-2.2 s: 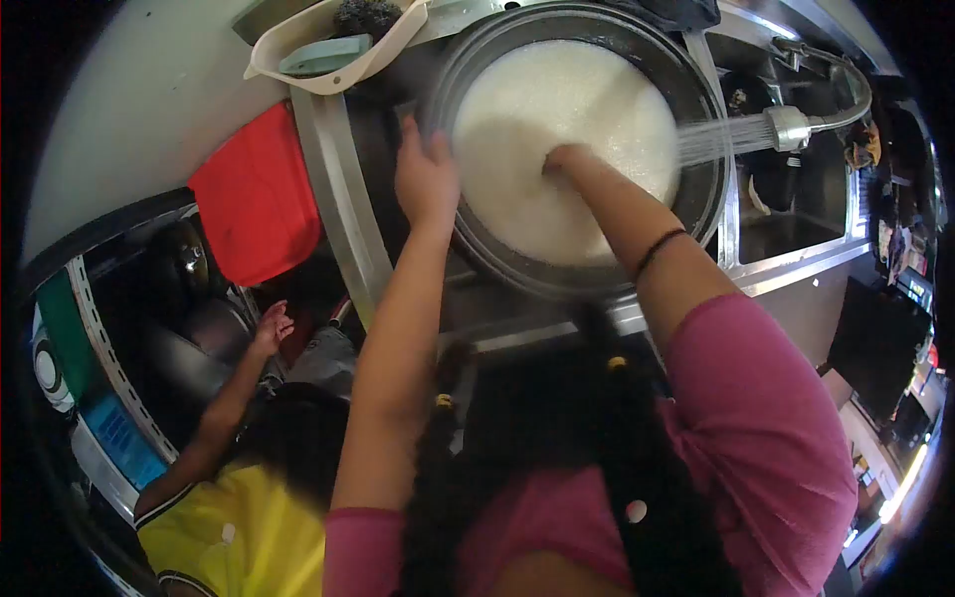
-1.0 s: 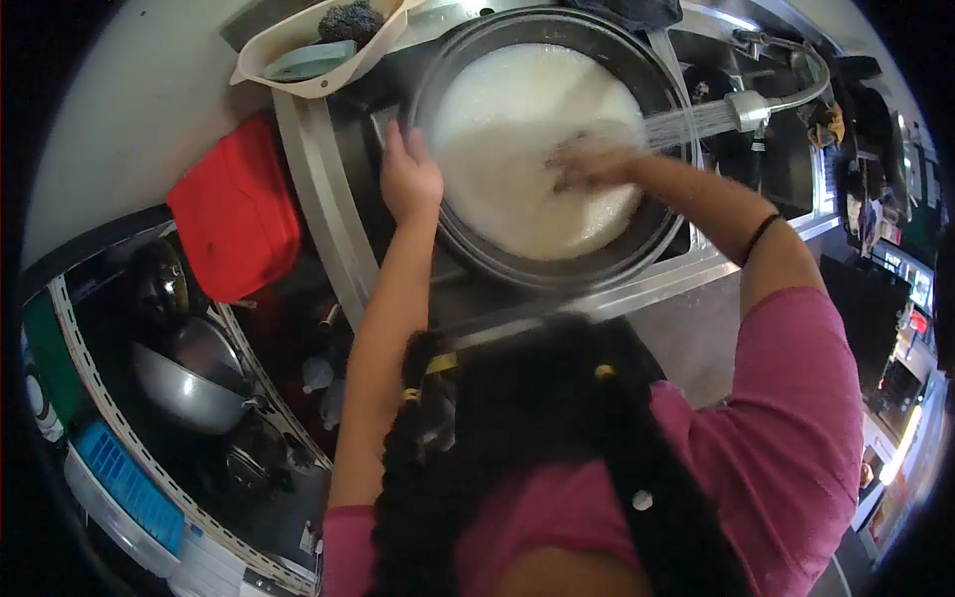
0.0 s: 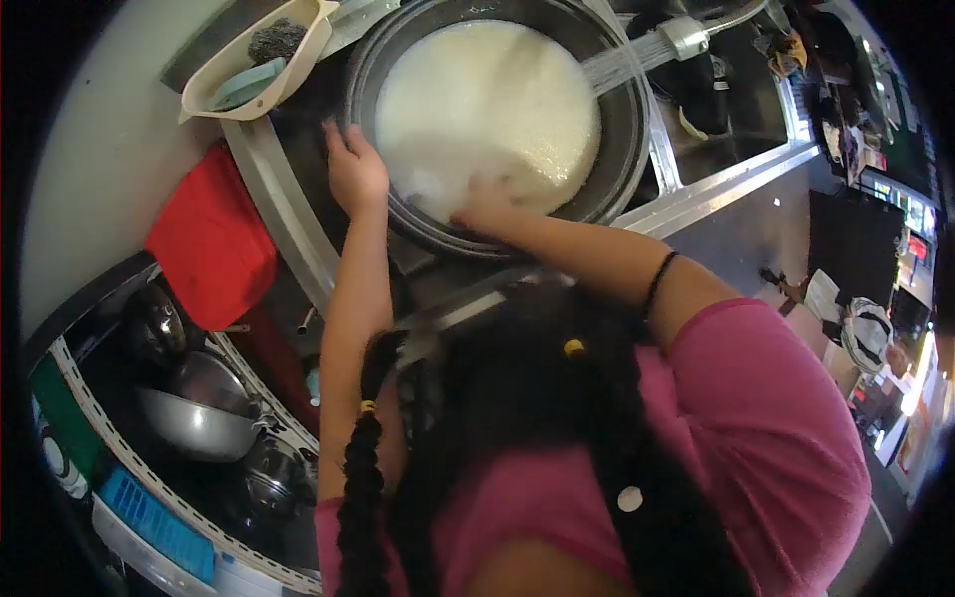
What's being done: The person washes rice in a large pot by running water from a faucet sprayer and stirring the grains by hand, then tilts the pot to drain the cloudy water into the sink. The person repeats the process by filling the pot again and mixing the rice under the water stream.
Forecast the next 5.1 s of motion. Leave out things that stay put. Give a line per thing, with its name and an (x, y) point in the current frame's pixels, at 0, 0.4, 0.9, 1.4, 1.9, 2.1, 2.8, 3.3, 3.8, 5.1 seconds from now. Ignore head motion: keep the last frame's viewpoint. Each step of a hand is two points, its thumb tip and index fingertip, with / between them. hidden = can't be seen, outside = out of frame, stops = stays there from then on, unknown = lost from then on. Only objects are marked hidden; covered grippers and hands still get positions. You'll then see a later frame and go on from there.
right hand: (459, 210)/(475, 177) (477, 115)/(480, 114) (548, 155)/(553, 140) (466, 142)/(464, 142) (482, 69)/(497, 75) (446, 107)/(465, 97) (477, 134)/(482, 115) (496, 132)/(494, 122) (518, 145)/(511, 138) (485, 140)/(493, 138)

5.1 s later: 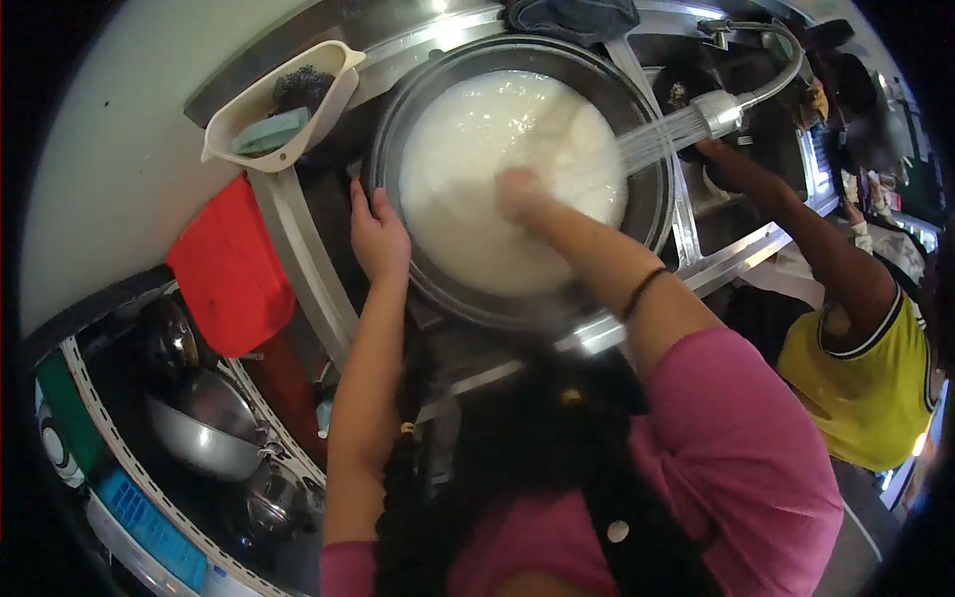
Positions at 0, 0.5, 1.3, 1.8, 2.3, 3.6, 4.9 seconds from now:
large dark metal pot of rice: (519, 182) (521, 180) (523, 181) (527, 180) (527, 180) (538, 179) (501, 215)
small chrome faucet handle: (719, 39) (719, 39) (719, 39) (719, 39) (737, 54) (725, 48) hidden
left hand: (378, 185)/(357, 174) (378, 186)/(356, 177) (377, 192)/(353, 180) (398, 199)/(362, 170) (561, 145)/(558, 136) (477, 262)/(426, 249) (366, 236)/(371, 243)
right hand: (509, 206)/(517, 203) (502, 184)/(503, 181) (624, 124)/(596, 118) (654, 118)/(646, 118) (748, 82)/(747, 59) (726, 40)/(723, 40) (659, 236)/(660, 232)

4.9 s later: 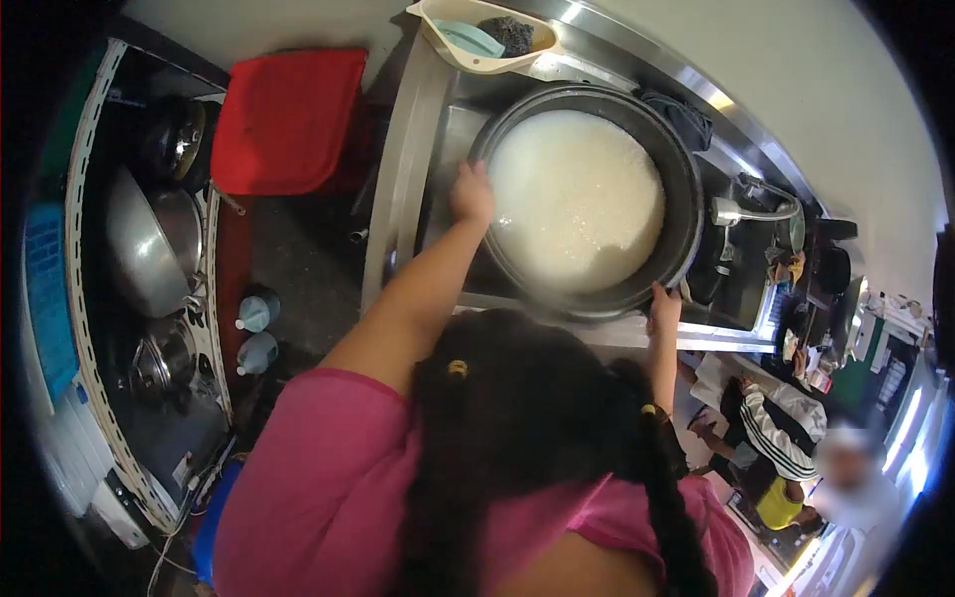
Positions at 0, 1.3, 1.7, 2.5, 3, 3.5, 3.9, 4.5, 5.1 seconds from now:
large dark metal pot of rice: (585, 201) (597, 202) (602, 200) (604, 199) (608, 200) (618, 203) stops
right hand: (655, 278)/(654, 278) (659, 290)/(667, 293) (657, 292)/(670, 298) (656, 292)/(676, 302) (656, 292)/(680, 303) (662, 301)/(683, 311) (660, 302)/(681, 316) (694, 297)/(703, 299) (735, 276)/(706, 282)

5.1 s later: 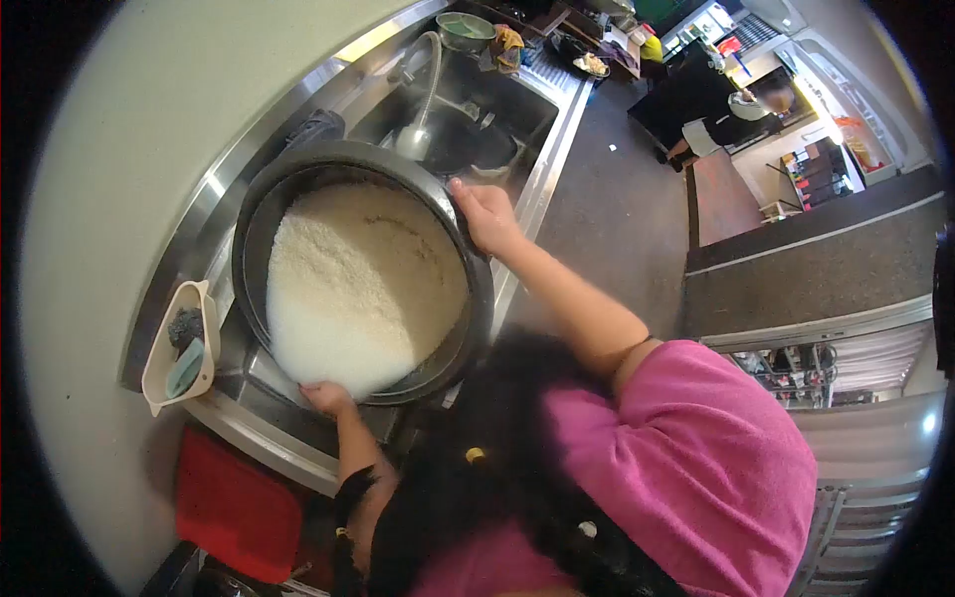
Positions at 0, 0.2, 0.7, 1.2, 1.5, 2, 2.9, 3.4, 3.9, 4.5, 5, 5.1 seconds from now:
left hand: (302, 378)/(300, 375) (305, 380)/(302, 380) (304, 380)/(301, 380) (306, 379)/(302, 378) (306, 379)/(305, 378) (304, 379)/(299, 379) (305, 377)/(299, 378) (303, 373)/(290, 372) (297, 375)/(292, 366) (304, 371)/(299, 372) (304, 378)/(314, 353) (304, 400)/(311, 377)
right hand: (456, 177)/(458, 207) (449, 180)/(456, 213) (443, 186)/(452, 213) (435, 193)/(450, 223) (429, 198)/(442, 224) (428, 195)/(442, 225) (436, 196)/(439, 217) (428, 193)/(424, 208) (423, 195)/(438, 225) stops

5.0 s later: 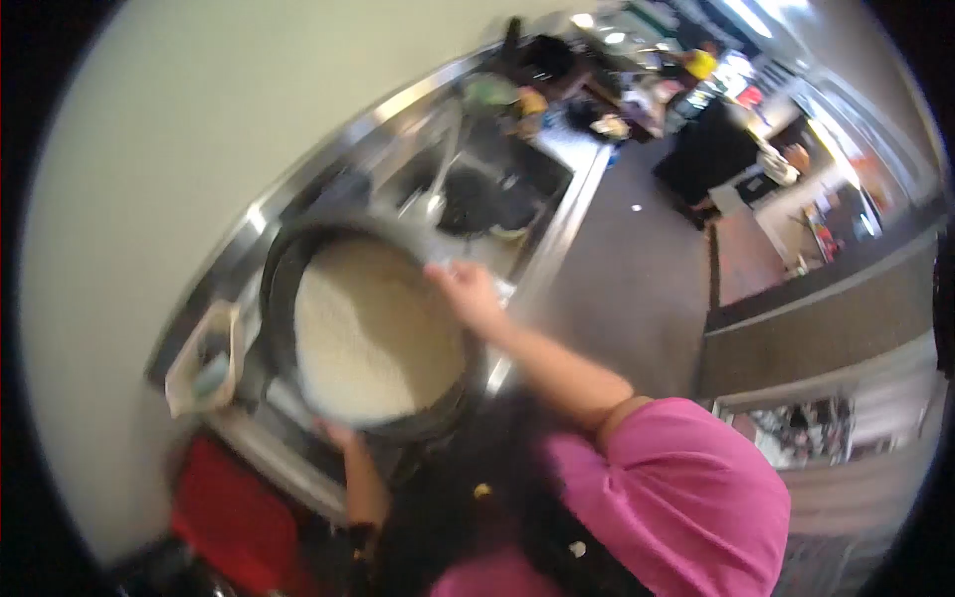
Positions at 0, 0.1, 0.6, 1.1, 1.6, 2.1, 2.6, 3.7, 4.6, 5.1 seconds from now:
flexible metal faucet sprayer: (430, 207) (430, 207) (430, 207) (430, 207) (430, 207) (430, 207) (430, 207) (435, 203) (463, 177) (455, 194)
left hand: (317, 408)/(329, 387) (315, 427)/(324, 408) (316, 428)/(319, 412) (316, 424)/(322, 411) (316, 421)/(322, 412) (317, 417)/(319, 409) (318, 414)/(320, 410) (320, 413)/(310, 423) (476, 217)/(435, 196) (470, 240)/(441, 207)
right hand: (428, 263)/(444, 288) (431, 265)/(444, 286) (422, 264)/(423, 284) (414, 267)/(414, 284) (416, 270)/(422, 291) (414, 273)/(418, 292) (421, 263)/(427, 280) (428, 202)/(407, 200) (440, 152)/(429, 145) (451, 192)/(426, 213)

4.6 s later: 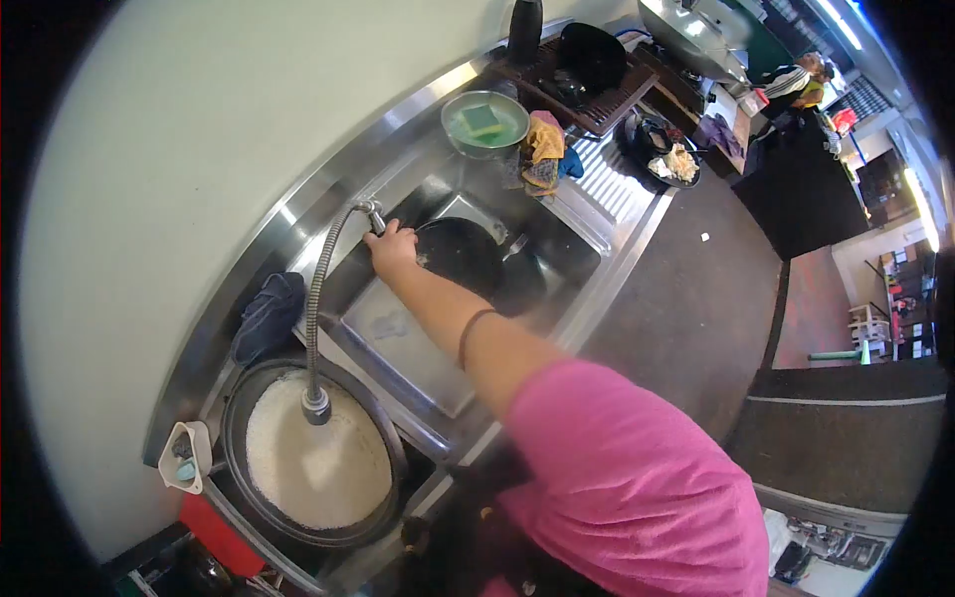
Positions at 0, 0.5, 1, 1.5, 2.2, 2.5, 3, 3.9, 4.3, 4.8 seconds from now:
flexible metal faucet sprayer: (316, 404) (316, 415) (270, 406) (318, 409) stops
left hand: outside/(205, 574) outside/(214, 576) (246, 516)/(240, 494) (281, 437)/(261, 431) (366, 472)/(337, 427) (352, 447)/(331, 415) (338, 428)/(330, 413) (337, 436)/(334, 433) (304, 393)/(289, 383) (339, 398)/(322, 378)
right hand: (381, 246)/(370, 231) (334, 380)/(318, 390) (284, 401)/(291, 389) (367, 463)/(358, 438) (370, 467)/(362, 449) (372, 470)/(364, 452) (374, 472)/(368, 455) stops

